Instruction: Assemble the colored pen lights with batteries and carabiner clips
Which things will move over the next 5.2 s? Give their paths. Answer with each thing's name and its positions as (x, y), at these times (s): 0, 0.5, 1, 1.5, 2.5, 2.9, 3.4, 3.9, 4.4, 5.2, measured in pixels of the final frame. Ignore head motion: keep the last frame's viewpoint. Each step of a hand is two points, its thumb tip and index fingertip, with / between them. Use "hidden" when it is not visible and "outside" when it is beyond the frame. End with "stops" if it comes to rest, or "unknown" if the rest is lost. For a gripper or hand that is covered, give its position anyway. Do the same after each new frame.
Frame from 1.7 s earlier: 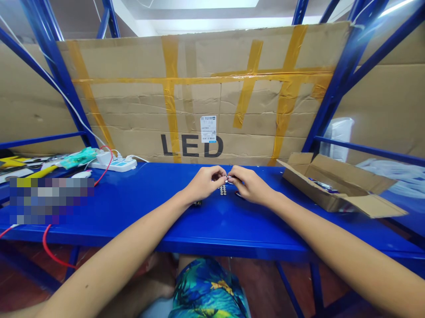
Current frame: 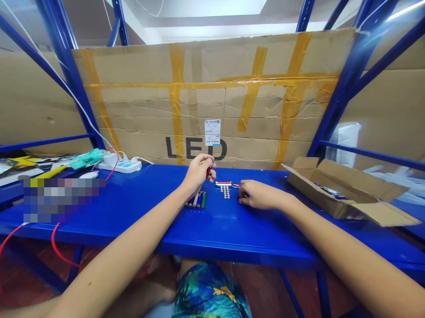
red pen light: (209, 170) (228, 183) (228, 182) (228, 181) (227, 174) (226, 179) (239, 174) stops
red carabiner clip: (242, 195) (236, 185) (234, 183) (234, 182) (236, 174) hidden hidden hidden hidden hidden
left hand: (213, 159)/(213, 159) (232, 186)/(234, 187) (230, 182)/(228, 187) (228, 184)/(232, 183) (224, 172)/(223, 174) (227, 166)/(224, 174) (202, 150)/(220, 164) (203, 151)/(221, 164) stops
right hand: (241, 201)/(245, 203) (234, 185)/(238, 188) (232, 180)/(237, 183) (235, 182)/(237, 186) (235, 180)/(231, 177) (231, 180)/(232, 184) (239, 172)/(242, 176) (239, 170)/(237, 174) (241, 172)/(244, 182) (240, 172)/(243, 182)

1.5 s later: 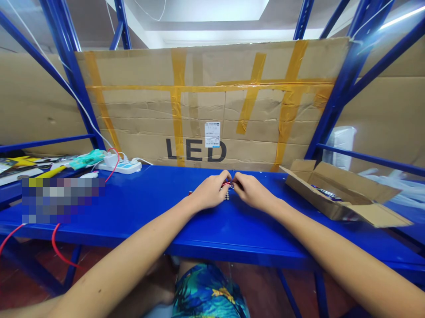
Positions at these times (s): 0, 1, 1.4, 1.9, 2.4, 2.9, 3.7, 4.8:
red pen light: (228, 182) (227, 175) (226, 180) (238, 175) (236, 173) (236, 177) (235, 176) (239, 173)
red carabiner clip: (233, 184) (236, 175) hidden hidden hidden hidden hidden hidden
left hand: (227, 185)/(232, 184) (224, 173)/(223, 176) (226, 168)/(223, 175) (202, 152)/(220, 165) (204, 153)/(220, 166) (205, 154)/(221, 166) stops
right hand: (234, 184)/(236, 188) (234, 182)/(230, 179) (231, 181)/(231, 186) (238, 174)/(241, 177) (238, 172)/(236, 176) (240, 174)/(243, 184) (239, 174)/(242, 183) (241, 174)/(239, 181)

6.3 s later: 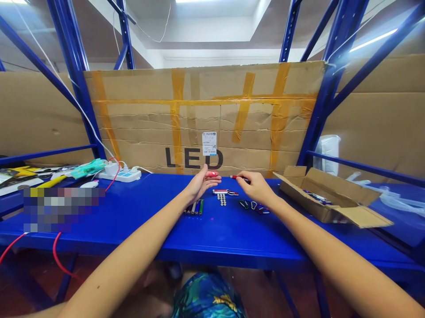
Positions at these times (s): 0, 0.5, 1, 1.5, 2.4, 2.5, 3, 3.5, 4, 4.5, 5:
red pen light: (236, 178) (236, 180) (232, 177) (226, 185) (223, 189) stops
green pen light: (201, 207) (201, 207) (201, 207) (201, 207) (201, 207) (201, 207) (201, 207) (201, 207) (208, 212) (242, 184) (241, 188)
red carabiner clip: hidden hidden (235, 179) (232, 187) (231, 191) stops
left hand: (206, 162)/(220, 175) (207, 164)/(220, 175) (226, 178)/(226, 178) (219, 183)/(220, 184) (217, 188)/(218, 190) (217, 187)/(218, 190) (215, 185)/(217, 187) (205, 192)/(206, 193) (203, 200)/(205, 199) (218, 197)/(219, 196) (224, 203)/(225, 205)
right hand: (237, 178)/(234, 182) (235, 181)/(233, 187) (232, 181)/(228, 172) (229, 186)/(229, 187) (230, 183)/(230, 191) (230, 183)/(231, 191) (230, 182)/(233, 191) (218, 196)/(213, 198) (208, 211)/(210, 217) (242, 189)/(240, 187) (242, 191)/(238, 191)

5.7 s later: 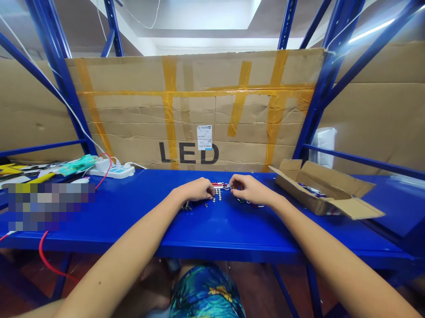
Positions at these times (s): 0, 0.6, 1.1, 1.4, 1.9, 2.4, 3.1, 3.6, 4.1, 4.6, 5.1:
small metal pen light end cap: (207, 206) (207, 206) (207, 206) (207, 206) (207, 206) (207, 206) (207, 206) (207, 206) (207, 206) (208, 203) (219, 185)
silver button battery: (214, 194) (221, 185) (225, 186) hidden hidden hidden hidden hidden hidden hidden hidden
silver button battery: hidden (215, 195) (216, 195) (216, 194) (214, 195) (225, 189) hidden hidden hidden hidden hidden
silver button battery: (214, 201) (214, 201) (214, 201) (214, 201) (214, 201) (214, 201) (215, 200) (224, 187) hidden hidden hidden
left hand: (210, 198)/(215, 200) (219, 187)/(219, 186) (222, 185)/(225, 186) (212, 196)/(218, 199) (209, 198)/(213, 201) (225, 190)/(226, 191) (214, 202)/(215, 202) (223, 189)/(225, 189) (214, 195)/(219, 196) (206, 203)/(208, 205) (220, 187)/(221, 186)
right hand: (234, 192)/(231, 189) (230, 191)/(226, 191) (231, 190)/(226, 189) (234, 192)/(227, 191) (232, 193)/(227, 192) (229, 195)/(227, 195) (231, 195)/(227, 194) (228, 195)/(226, 194) (230, 191)/(226, 191) (227, 188)/(222, 189) (224, 189)/(222, 186)

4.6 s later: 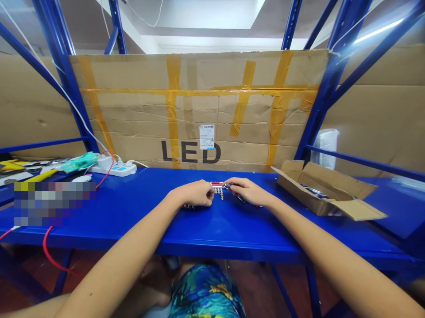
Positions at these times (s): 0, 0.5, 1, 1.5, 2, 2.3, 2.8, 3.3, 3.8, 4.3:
green pen light: (228, 185) (227, 184) (229, 185) (232, 186) (230, 186) (232, 189) (235, 192) (231, 184) stops
small metal pen light end cap: (211, 201) (221, 184) (223, 184) stops
left hand: (208, 202)/(210, 204) (223, 186)/(224, 185) (223, 187)/(222, 186) (226, 186)/(224, 187) (226, 187)/(224, 189) (226, 189)/(227, 191) (225, 187)/(227, 188) (224, 185)/(224, 187) (223, 188)/(223, 186) (226, 189)/(225, 188)
right hand: (229, 187)/(224, 188) (226, 188)/(224, 185) (228, 184)/(230, 189) (228, 187)/(231, 187) (225, 187)/(230, 189) (227, 186)/(233, 191) (226, 187)/(233, 190) (229, 185)/(225, 185) (229, 187)/(227, 188) (230, 187)/(227, 190)

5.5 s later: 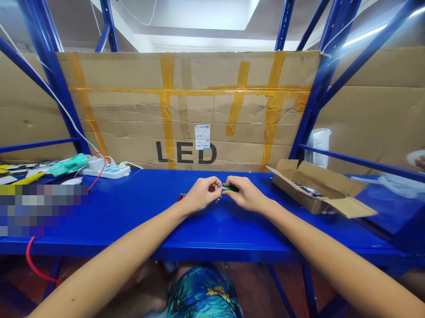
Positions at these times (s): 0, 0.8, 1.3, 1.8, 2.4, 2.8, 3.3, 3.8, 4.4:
green pen light: (228, 188) (222, 189) (222, 189) (227, 183) (226, 185) (227, 187) (225, 189) (224, 192) (231, 201)
green carabiner clip: hidden (228, 189) (228, 189) (236, 183) hidden hidden hidden hidden hidden
left hand: (222, 192)/(222, 191) (223, 193)/(224, 195) (222, 190)/(225, 191) (225, 181)/(223, 184) (228, 182)/(224, 193) (226, 183)/(221, 194) (219, 189)/(221, 196) (216, 191)/(222, 196) (223, 201)/(217, 206)
right hand: (225, 190)/(229, 193) (224, 194)/(230, 194) (225, 192)/(228, 193) (227, 185)/(229, 185) (230, 185)/(224, 188) (229, 188)/(223, 190) (227, 191)/(219, 193) (224, 193)/(222, 199) (229, 202)/(230, 208)

